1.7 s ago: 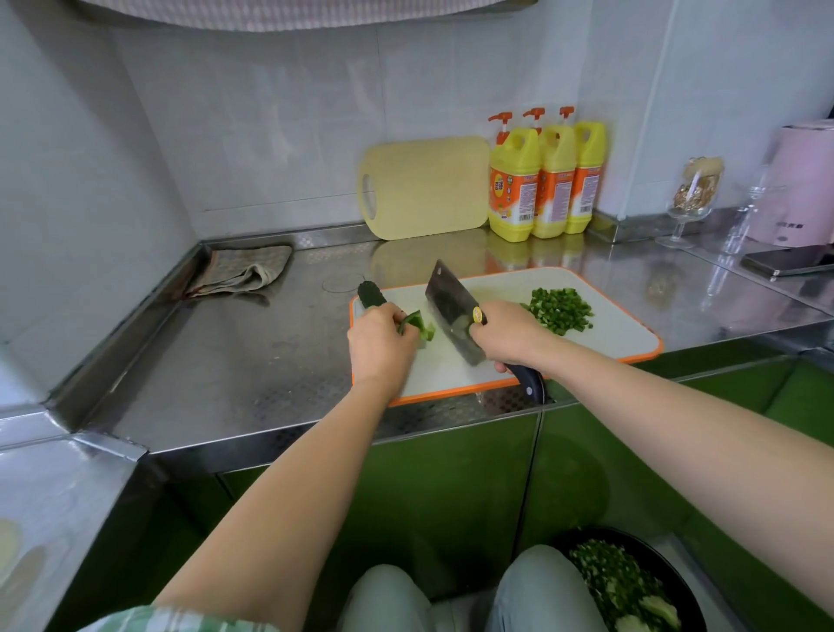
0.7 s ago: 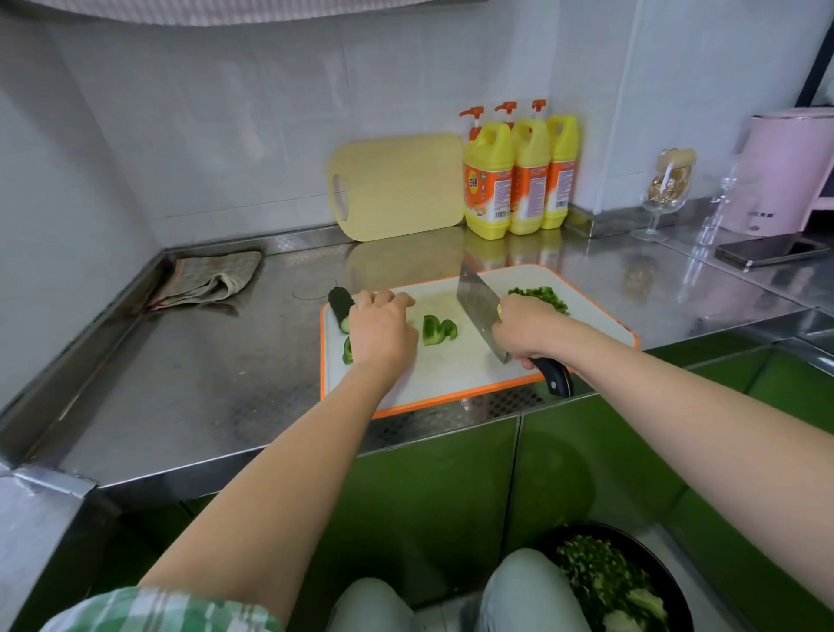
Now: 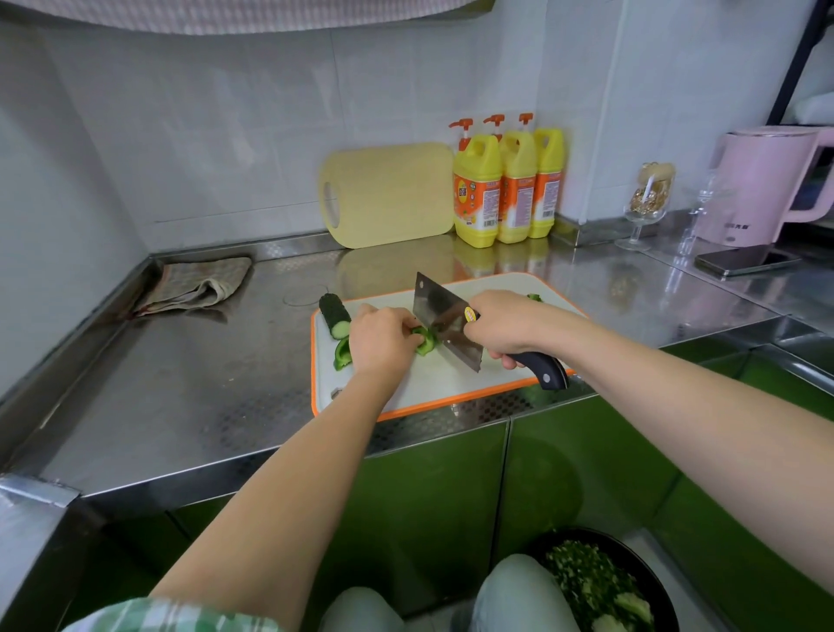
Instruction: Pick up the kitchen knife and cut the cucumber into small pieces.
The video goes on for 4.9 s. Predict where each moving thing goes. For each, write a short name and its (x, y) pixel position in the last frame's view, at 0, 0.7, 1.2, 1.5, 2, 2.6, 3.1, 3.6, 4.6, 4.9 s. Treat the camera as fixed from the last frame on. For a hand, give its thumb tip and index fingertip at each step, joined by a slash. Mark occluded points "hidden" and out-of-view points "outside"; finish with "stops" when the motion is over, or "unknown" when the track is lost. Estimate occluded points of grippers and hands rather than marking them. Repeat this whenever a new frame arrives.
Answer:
cleaver with black handle: (460, 326) (449, 334) (449, 346) (447, 346) (445, 336) (431, 341) (440, 349) (437, 345) (430, 344) (422, 338)
green pepper pieces: (425, 340) (416, 343) (413, 350) (422, 351) (414, 352) stops
left hand: (420, 332)/(415, 323) (413, 335)/(413, 321) (416, 349)/(413, 342) (412, 346)/(407, 332) (416, 350)/(407, 337) (415, 351)/(409, 342) (414, 352)/(409, 341) (414, 354)/(410, 345) (410, 356)/(410, 350) (404, 363)/(414, 358)
right hand: (484, 325)/(481, 334) (467, 339)/(468, 350) (469, 351)/(472, 364) (467, 351)/(469, 362) (457, 341)/(464, 352) (453, 364)/(456, 368) (459, 356)/(462, 367) (452, 349)/(459, 361) (448, 351)/(454, 361) (440, 354)/(444, 360)

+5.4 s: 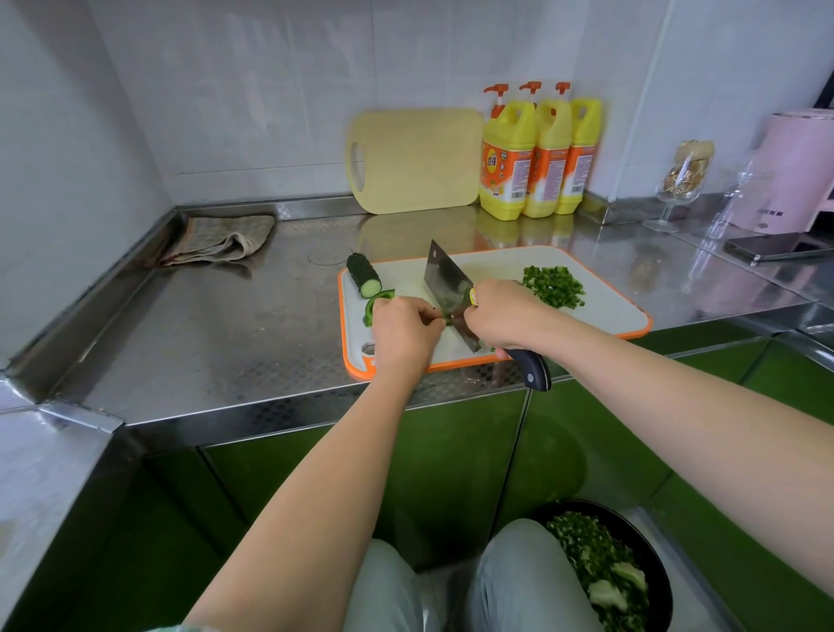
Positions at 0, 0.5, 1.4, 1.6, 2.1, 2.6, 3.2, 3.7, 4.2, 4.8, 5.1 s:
cleaver with black handle: (460, 298) (464, 290) (446, 293) (457, 285) (503, 262) (510, 279) (493, 280) (518, 281) (511, 293) (513, 292) (518, 286)
green pepper pieces: (446, 318) (443, 319) (445, 317) (449, 316) (458, 314) (458, 314) (458, 314) (459, 315) (462, 313) (477, 308) (478, 306)
small green pepper piece: hidden hidden hidden hidden (465, 295) (463, 294) (421, 303) hidden hidden (393, 315) (393, 315)
left hand: (437, 319)/(441, 320) (435, 320)/(439, 322) (436, 321)/(439, 322) (435, 322)/(440, 323) (442, 309)/(447, 294) (464, 291)/(458, 289) (404, 300)/(399, 308) (437, 320)/(463, 293) (454, 313)/(457, 297) (479, 313)/(484, 309) (482, 310)/(484, 289)
right hand: (481, 312)/(482, 320) (480, 300)/(480, 310) (473, 315)/(472, 329) (474, 300)/(472, 311) (510, 268)/(507, 279) (522, 286)/(521, 293) (502, 287)/(501, 302) (535, 289)/(533, 305) (533, 303)/(528, 316) (534, 303)/(529, 311) (537, 295)/(536, 308)

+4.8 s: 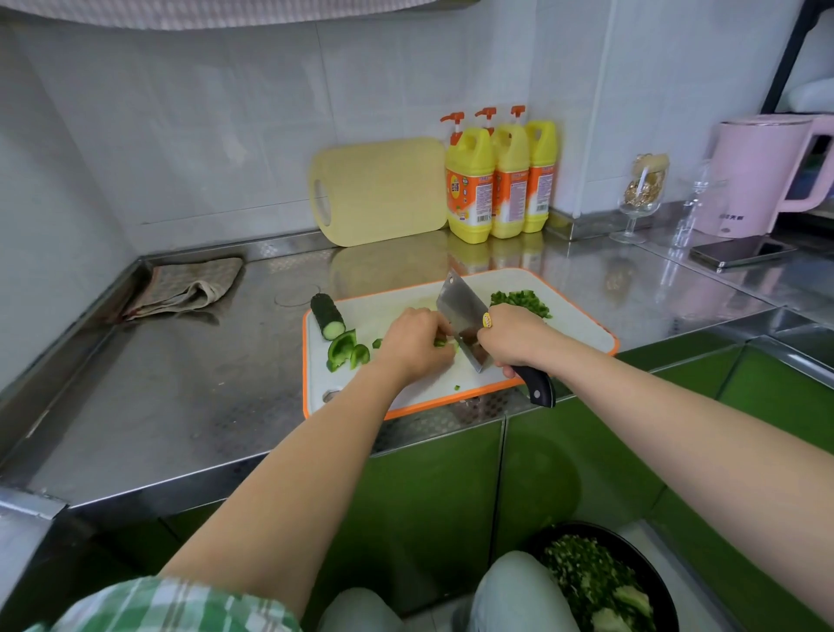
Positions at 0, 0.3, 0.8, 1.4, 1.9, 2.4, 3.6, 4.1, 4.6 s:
cleaver with black handle: (474, 324) (478, 319) (471, 327) (461, 321) (465, 313) (458, 322) (451, 320) (451, 323) (447, 314)
green pepper pieces: (442, 343) (443, 340) (439, 345) (435, 343) (434, 345) (422, 348) (431, 342) stops
left hand: (444, 347)/(449, 342) (447, 344)/(448, 322) (439, 346)/(435, 337) (439, 341)/(435, 342) (442, 343)/(435, 337) (412, 348)/(422, 335) (433, 347)/(425, 341) (425, 343)/(426, 343) (424, 344)/(423, 345)
right hand: (496, 335)/(492, 343) (498, 327)/(497, 341) (493, 332)/(494, 345) (480, 326)/(484, 340) (482, 319)/(483, 330) (478, 336)/(478, 345) (480, 343)/(481, 352) (475, 333)/(477, 348) (466, 320)/(469, 333)

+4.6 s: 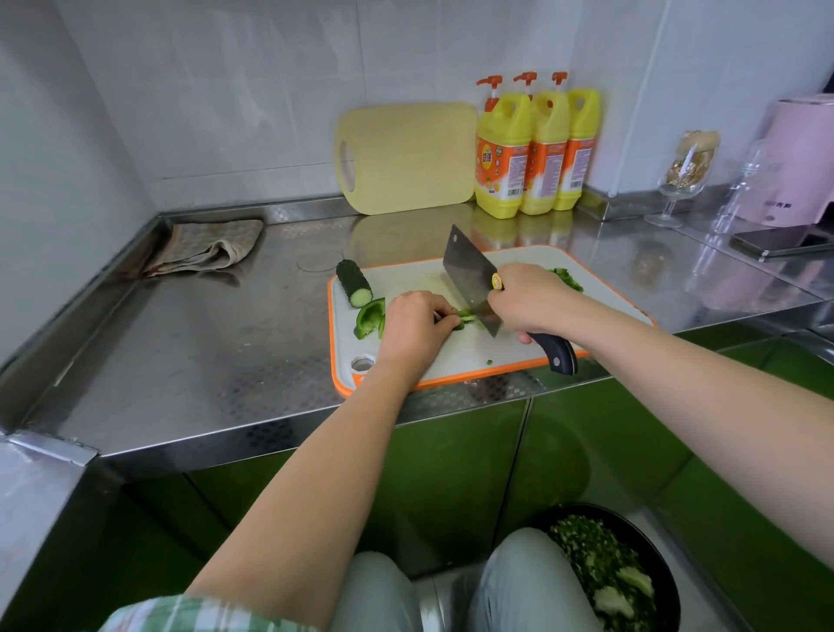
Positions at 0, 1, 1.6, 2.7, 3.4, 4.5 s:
cleaver with black handle: (483, 287) (467, 295) (468, 296) (465, 294) (460, 298) (461, 302)
left hand: (455, 317)/(453, 318) (455, 318)/(451, 319) (456, 316)/(451, 322) (451, 318)/(450, 313) (448, 315)/(443, 318) (431, 321)/(431, 329)
right hand: (504, 293)/(506, 307) (488, 321)/(488, 327) (489, 320)/(490, 328) (485, 314)/(486, 321) (479, 320)/(482, 324) (483, 323)/(485, 327)

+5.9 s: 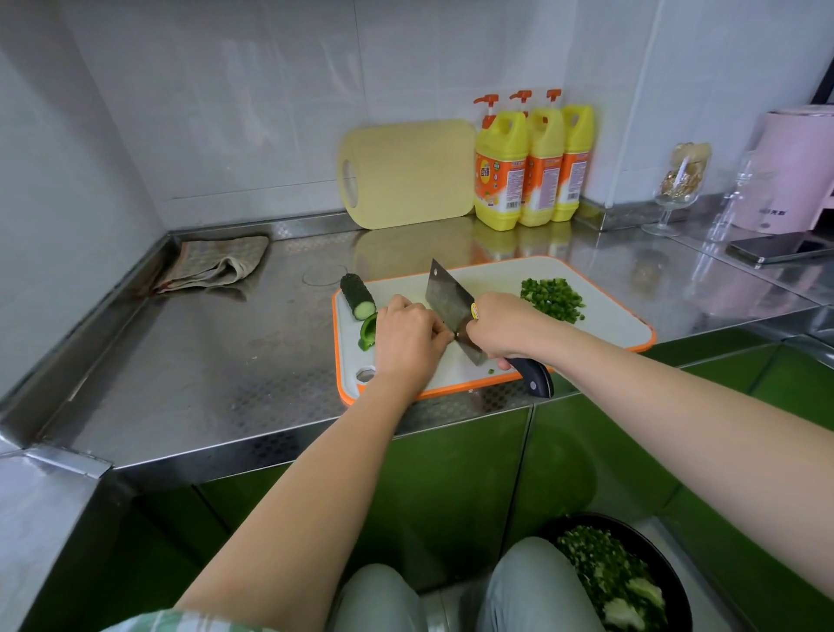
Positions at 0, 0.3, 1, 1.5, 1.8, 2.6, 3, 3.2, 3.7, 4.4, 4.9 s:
cleaver with black handle: (463, 313) (471, 306) (475, 307) (503, 314) (456, 324) (504, 315) (504, 313) (488, 311) (468, 313) (460, 310) (453, 317)
small green pepper piece: hidden hidden hidden (408, 331) (414, 329) (441, 330) (440, 331) (440, 328) (443, 330) (442, 334) (441, 337)
left hand: (442, 330)/(437, 339) (434, 334)/(433, 346) (440, 333)/(438, 340) (414, 326)/(406, 318) (404, 347)/(381, 329) (427, 326)/(433, 317) (424, 325)/(428, 325) (428, 327)/(428, 326) (429, 326)/(430, 323) (429, 328)/(431, 327) (426, 330)/(427, 335)
right hand: (483, 327)/(486, 338) (488, 312)/(488, 325) (491, 315)/(494, 327) (519, 325)/(514, 335) (475, 333)/(474, 350) (530, 330)/(524, 337) (524, 324)/(523, 336) (503, 319)/(507, 332) (482, 318)/(487, 332) (473, 314)/(479, 326) (477, 334)/(478, 342)

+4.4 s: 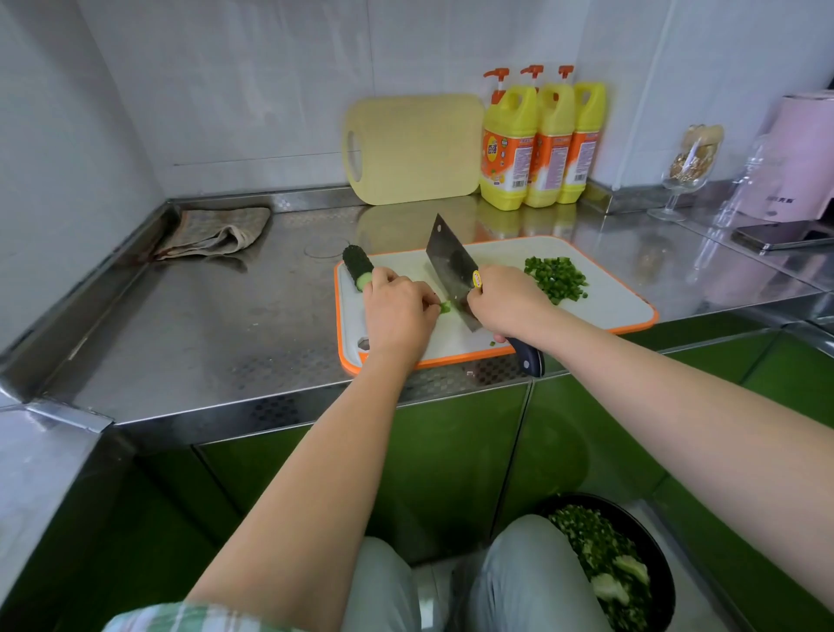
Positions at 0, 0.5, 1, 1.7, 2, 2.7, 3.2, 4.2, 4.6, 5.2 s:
cleaver with black handle: (464, 281) (457, 288) (461, 290) (482, 280) (462, 303) (496, 308) (532, 272) (530, 275) (507, 243) (429, 281)
large green pepper chunk: hidden hidden hidden hidden (405, 297) (412, 296) (419, 292) (423, 283) (435, 284) (455, 285)
left hand: (432, 300)/(434, 300) (429, 302)/(429, 307) (426, 297)/(425, 307) (416, 300)/(425, 284) (403, 307)/(399, 288) (414, 302)/(403, 280) (415, 297)/(410, 290) (422, 291)/(415, 281) (457, 243)/(456, 265) (408, 265)/(411, 283)
right hand: (477, 286)/(482, 298) (480, 306)/(480, 315) (476, 297)/(479, 306) (498, 291)/(496, 308) (482, 317)/(477, 336) (514, 319)/(520, 320) (545, 281)/(548, 291) (546, 283)/(546, 291) (517, 242)/(517, 265) (485, 262)/(484, 260)

